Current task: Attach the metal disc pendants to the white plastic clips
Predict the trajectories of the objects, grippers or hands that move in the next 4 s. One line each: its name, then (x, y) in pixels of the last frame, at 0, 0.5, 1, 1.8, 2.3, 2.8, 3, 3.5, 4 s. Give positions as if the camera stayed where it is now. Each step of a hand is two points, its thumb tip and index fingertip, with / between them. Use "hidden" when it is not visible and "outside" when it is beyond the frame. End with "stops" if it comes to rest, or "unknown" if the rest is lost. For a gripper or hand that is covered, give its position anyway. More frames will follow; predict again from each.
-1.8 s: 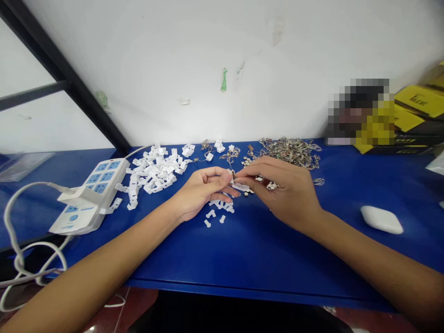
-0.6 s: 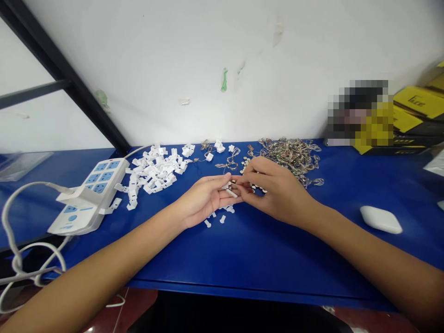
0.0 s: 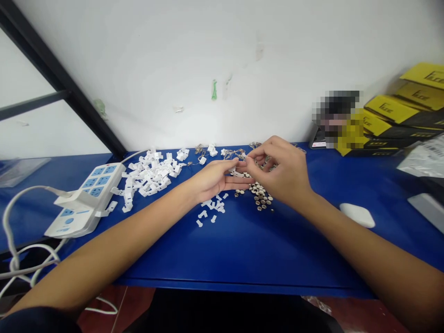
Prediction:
white plastic clip: (202, 160) (202, 160) (202, 160) (202, 160) (202, 160) (203, 153) (203, 160) (217, 177) (218, 177)
left hand: (242, 160)/(249, 164) (214, 172)/(222, 181) (224, 182)/(231, 187) (178, 158)/(176, 156) (193, 159)/(192, 155) (206, 154)/(202, 154) (210, 162)/(204, 163) (224, 182)/(223, 172) (226, 184)/(226, 175)
right hand: (251, 158)/(250, 163) (231, 178)/(233, 180) (224, 180)/(220, 182) (276, 150)/(279, 154) (280, 151)/(283, 155) (278, 153)/(285, 161) (279, 144)/(277, 147) (223, 178)/(226, 185) (221, 180)/(223, 183)

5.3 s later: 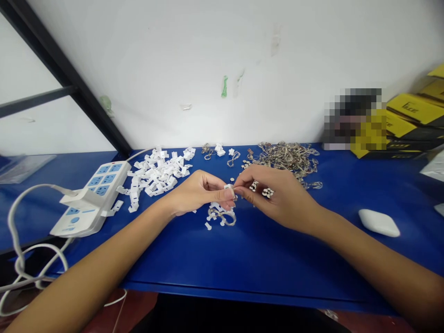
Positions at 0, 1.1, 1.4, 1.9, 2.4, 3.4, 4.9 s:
white plastic clip: (229, 189) (222, 174) (230, 184) (226, 185) (225, 187) (228, 190) (228, 202)
coiled metal wire loop: (228, 216) (216, 190) (235, 205) (243, 197) (242, 199) (243, 199) (243, 234)
left hand: (239, 196)/(236, 202) (226, 170)/(227, 187) (234, 181)/(234, 195) (240, 189)/(236, 197) (240, 191)/(234, 200) (237, 194)/(236, 202) (236, 221)/(238, 214)
right hand: (238, 191)/(239, 195) (239, 189)/(234, 194) (242, 191)/(232, 181) (238, 193)/(234, 187) (241, 191)/(237, 191) (242, 192)/(238, 196) (235, 196)/(227, 202)

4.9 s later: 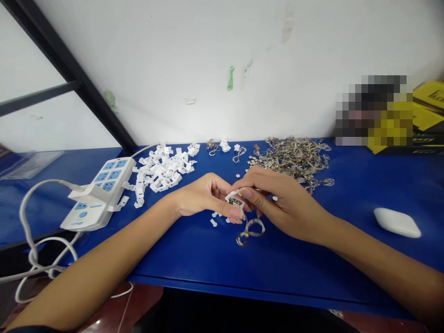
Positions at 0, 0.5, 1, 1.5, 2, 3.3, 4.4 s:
white plastic clip: (234, 199) (240, 202) (237, 194) (239, 196) (240, 197) (237, 182) (242, 175)
coiled metal wire loop: (250, 231) (254, 233) (247, 214) (247, 215) (248, 215) (245, 203) (233, 195)
left hand: (243, 218)/(245, 211) (250, 221)/(253, 205) (248, 204)/(252, 190) (249, 207)/(252, 192) (250, 206)/(252, 194) (249, 195)/(251, 185) (242, 178)/(256, 183)
right hand: (242, 193)/(233, 198) (239, 187)/(240, 194) (245, 185)/(246, 188) (246, 187)/(250, 190) (248, 186)/(246, 191) (245, 182)/(247, 188) (251, 181)/(252, 183)

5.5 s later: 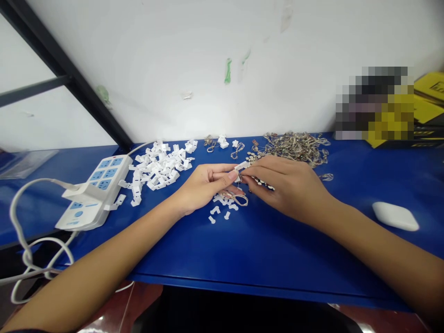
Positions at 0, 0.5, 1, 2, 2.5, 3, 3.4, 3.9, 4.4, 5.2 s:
white plastic clip: (241, 167) (241, 171) (237, 174) (236, 172) (239, 175) (240, 174) (236, 174) (228, 169) (232, 168) (233, 168)
coiled metal wire loop: (237, 198) (235, 200) (233, 201) (218, 197) (228, 204) (230, 205) (234, 200) (233, 193) (231, 194) hidden
right hand: (249, 178)/(245, 176) (245, 181)/(242, 185) (244, 181)/(240, 188) (244, 180)/(242, 183) (245, 183)/(244, 188) (243, 184)/(247, 192) (247, 180)/(246, 185) (255, 174)/(254, 180) (252, 175)/(253, 181) (243, 184)/(235, 188)

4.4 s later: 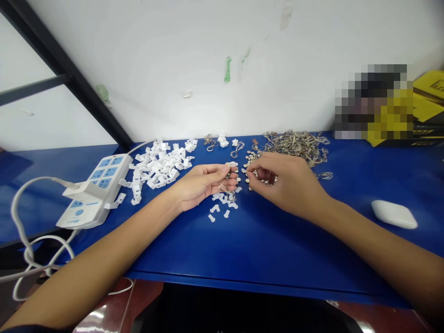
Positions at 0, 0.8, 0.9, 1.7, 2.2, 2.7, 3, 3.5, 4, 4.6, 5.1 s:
white plastic clip: (232, 166) (233, 167) (233, 166) (234, 160) (185, 148) hidden hidden hidden hidden hidden hidden
coiled metal wire loop: (230, 192) hidden hidden (283, 144) hidden hidden hidden hidden hidden hidden hidden
white plastic clip with wire loop: (235, 144) (235, 144) (235, 144) (235, 144) (235, 144) (235, 144) (235, 144) (235, 144) (235, 144) (235, 144) (235, 156)
left hand: (232, 166)/(238, 171) (231, 163)/(238, 172) (230, 162)/(237, 172) (238, 158)/(238, 156) (189, 148)/(187, 151) (179, 150)/(179, 150) (199, 154)/(201, 153) (210, 162)/(216, 155) (212, 159)/(217, 152) (234, 146)/(240, 136) (232, 153)/(233, 156)
right hand: (252, 173)/(252, 179) (243, 182)/(235, 186) (244, 183)/(236, 185) (284, 147)/(284, 147) (245, 180)/(246, 184) (245, 180)/(244, 181) (235, 191)/(231, 193) (236, 194)/(228, 194) (251, 177)/(248, 180) (254, 168)/(252, 172) (256, 164)/(255, 168)

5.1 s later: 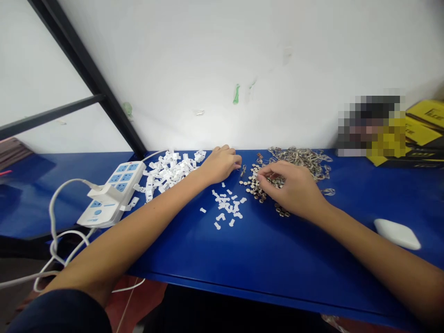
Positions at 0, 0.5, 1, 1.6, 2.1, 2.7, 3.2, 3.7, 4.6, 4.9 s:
white plastic clip with wire loop: (241, 168) (239, 168) (241, 173) (244, 183) (249, 203) (243, 181) (246, 185) (247, 190) (240, 179) (241, 181)
left hand: (238, 165)/(239, 167) (237, 162)/(228, 161) (236, 158)/(230, 158) (246, 185)/(248, 187) (250, 207)/(252, 208) (248, 183)/(249, 187) (246, 183)/(251, 185) (249, 186)/(253, 191) (241, 175)/(244, 181) (245, 181)/(247, 188)
right hand: (261, 177)/(260, 181) (259, 179)/(256, 183) (259, 179)/(256, 183) (250, 183)/(251, 189) (247, 202)/(252, 207) (251, 191)/(242, 184) (253, 185)/(247, 184) (253, 183)/(251, 186) (251, 187)/(243, 177) (252, 191)/(242, 183)

